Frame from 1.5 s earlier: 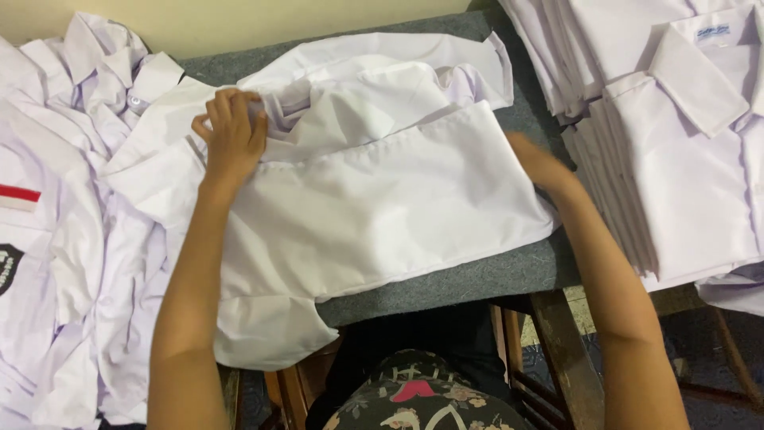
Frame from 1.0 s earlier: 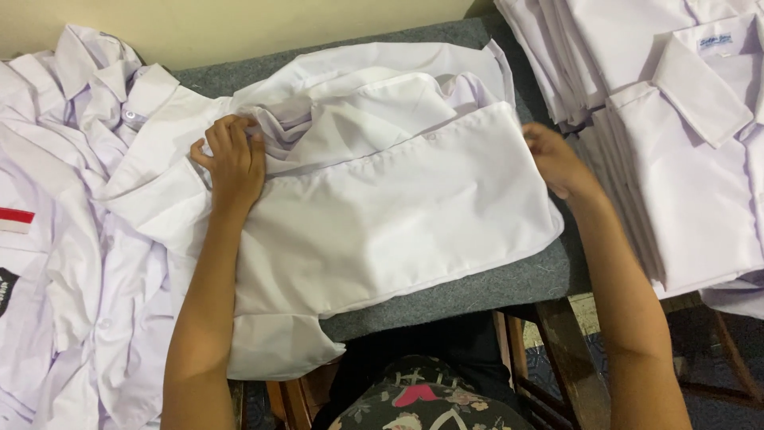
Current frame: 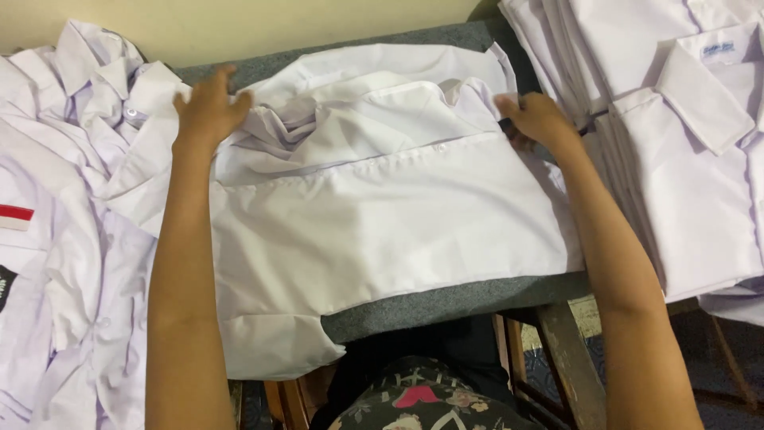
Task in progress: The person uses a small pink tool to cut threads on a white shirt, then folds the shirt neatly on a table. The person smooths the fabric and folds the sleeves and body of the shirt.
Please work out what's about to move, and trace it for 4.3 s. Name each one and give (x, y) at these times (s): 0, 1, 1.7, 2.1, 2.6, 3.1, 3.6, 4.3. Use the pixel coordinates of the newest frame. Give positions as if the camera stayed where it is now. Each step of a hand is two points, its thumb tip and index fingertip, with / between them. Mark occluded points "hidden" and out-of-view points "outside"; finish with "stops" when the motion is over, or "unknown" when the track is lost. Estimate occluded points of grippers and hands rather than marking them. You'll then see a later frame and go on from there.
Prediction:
white short-sleeved uniform shirt: (358, 182) (368, 192) (369, 202) (355, 201) (349, 192) stops
left hand: (248, 93)/(234, 71) (205, 240)/(225, 220) (245, 97)/(250, 96) (212, 94)/(237, 138) (166, 56)/(162, 89) (203, 39)/(215, 45) (226, 75)/(215, 82) (273, 302)/(280, 305)
right hand: (497, 95)/(515, 133) (571, 140)/(559, 148) (507, 100)/(501, 69) (486, 26)/(497, 20) (478, 27)/(493, 33) (476, 37)/(486, 45) (481, 28)/(489, 30) (454, 127)/(420, 115)

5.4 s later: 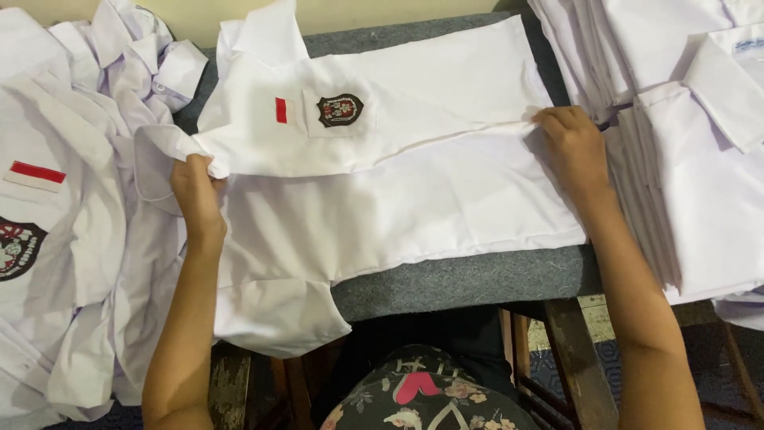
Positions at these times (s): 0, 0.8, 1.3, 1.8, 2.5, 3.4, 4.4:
left hand: (209, 152)/(211, 153) (243, 190)/(240, 188) (238, 277)/(195, 263) (215, 272)/(191, 256) (222, 293)/(219, 291) (198, 308)/(193, 333) (264, 258)/(257, 229)
right hand: (546, 125)/(535, 121) (565, 158)/(567, 152) (573, 180)/(578, 193) (562, 133)/(573, 143) (571, 228)/(595, 205) (606, 245)/(621, 232) (332, 288)/(316, 249)

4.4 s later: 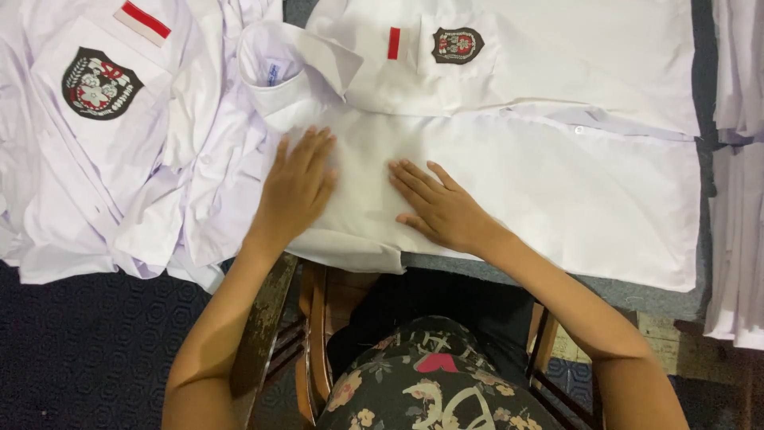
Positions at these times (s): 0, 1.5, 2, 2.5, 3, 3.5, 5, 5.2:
right hand: (397, 221)/(390, 178) (342, 315)/(321, 292) (468, 219)/(464, 188) (563, 251)/(559, 213) (621, 263)/(635, 242) (624, 268)/(599, 221) (538, 168)/(555, 138) (569, 165)/(587, 140)

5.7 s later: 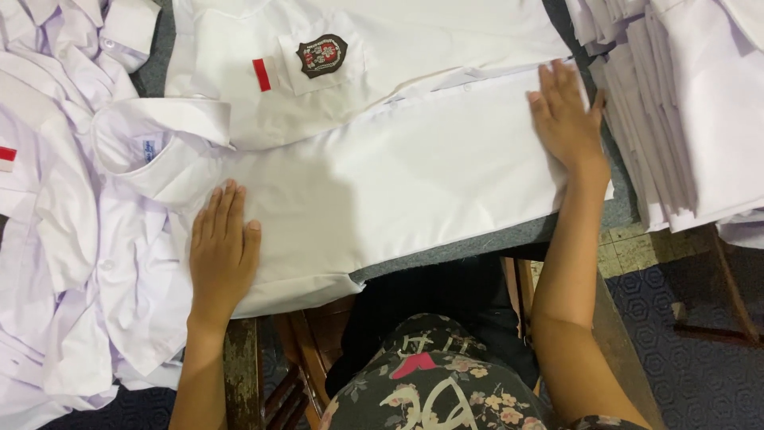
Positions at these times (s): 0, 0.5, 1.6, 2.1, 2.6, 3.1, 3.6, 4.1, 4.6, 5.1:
left hand: (251, 225)/(242, 190) (254, 224)/(242, 192) (251, 225)/(242, 189) (249, 225)/(241, 190) (255, 224)/(242, 192) (256, 222)/(242, 190) (240, 223)/(238, 197) (193, 238)/(201, 209) (234, 277)/(236, 243) (178, 260)/(166, 243)
right hand: (533, 89)/(542, 62) (423, 208)/(410, 182) (616, 182)/(612, 153) (604, 199)/(608, 206) (569, 195)/(557, 193) (443, 239)/(417, 245) (396, 236)/(385, 235) (318, 246)/(305, 215) (323, 247)/(306, 215) (324, 247)/(306, 216)

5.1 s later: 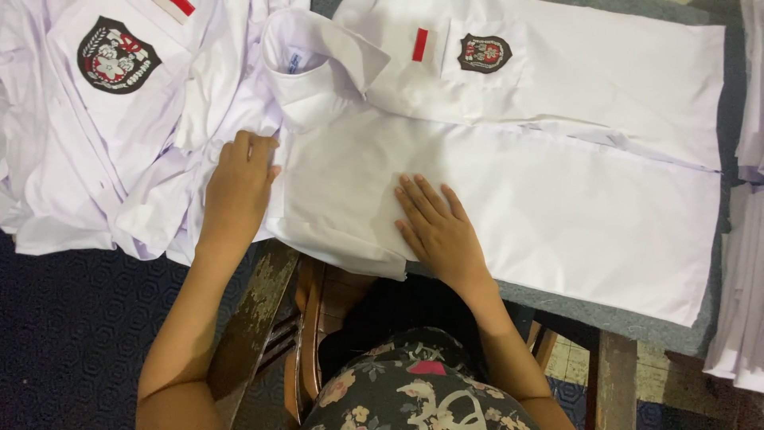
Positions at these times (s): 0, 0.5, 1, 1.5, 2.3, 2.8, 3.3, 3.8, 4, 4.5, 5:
left hand: (272, 168)/(270, 148) (409, 171)/(417, 134) (410, 176)/(416, 136) (410, 176)/(417, 135) (412, 175)/(418, 135) (341, 177)/(335, 134) (319, 67)/(310, 48) (349, 58)/outside (349, 71)/(348, 38) (269, 63)/(303, 54) (241, 34)/(270, 2)
right hand: (397, 223)/(396, 188) (423, 211)/(420, 178) (496, 177)/(516, 143) (591, 204)/(587, 172) (587, 195)/(585, 197) (599, 234)/(604, 194) (589, 191)/(586, 181) (571, 180)/(566, 172) (572, 183)/(566, 171) (577, 184)/(567, 168) (575, 183)/(568, 165)

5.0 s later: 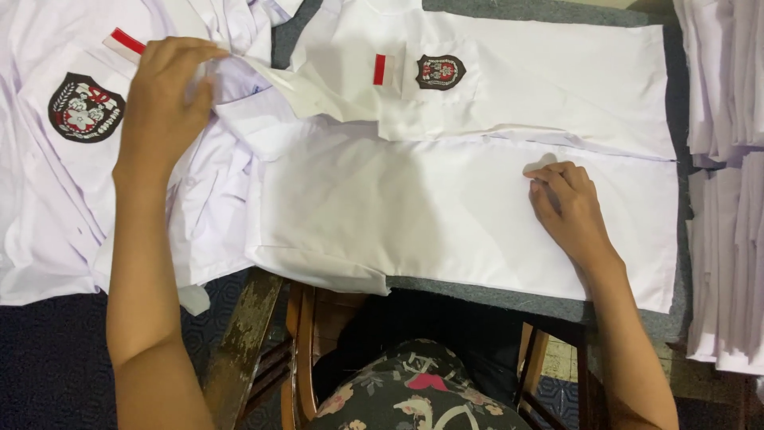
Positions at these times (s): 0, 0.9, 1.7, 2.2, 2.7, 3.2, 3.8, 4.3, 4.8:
white short-sleeved uniform shirt: (451, 137) (447, 136) (440, 141) (454, 146) (452, 157) stops
left hand: (201, 85)/(225, 54) (344, 133)/(353, 110) (305, 135)/(324, 112) (307, 61)/(299, 47) (292, 43)/(293, 47) (283, 30)/(286, 40) (293, 36)/(291, 51) (293, 36)/(291, 52) (281, 54)/(292, 46)
right hand: (537, 190)/(528, 174) (610, 164)/(601, 145) (632, 167)/(628, 151) (440, 66)/(428, 59) outside outside (321, 3)/outside outside outside

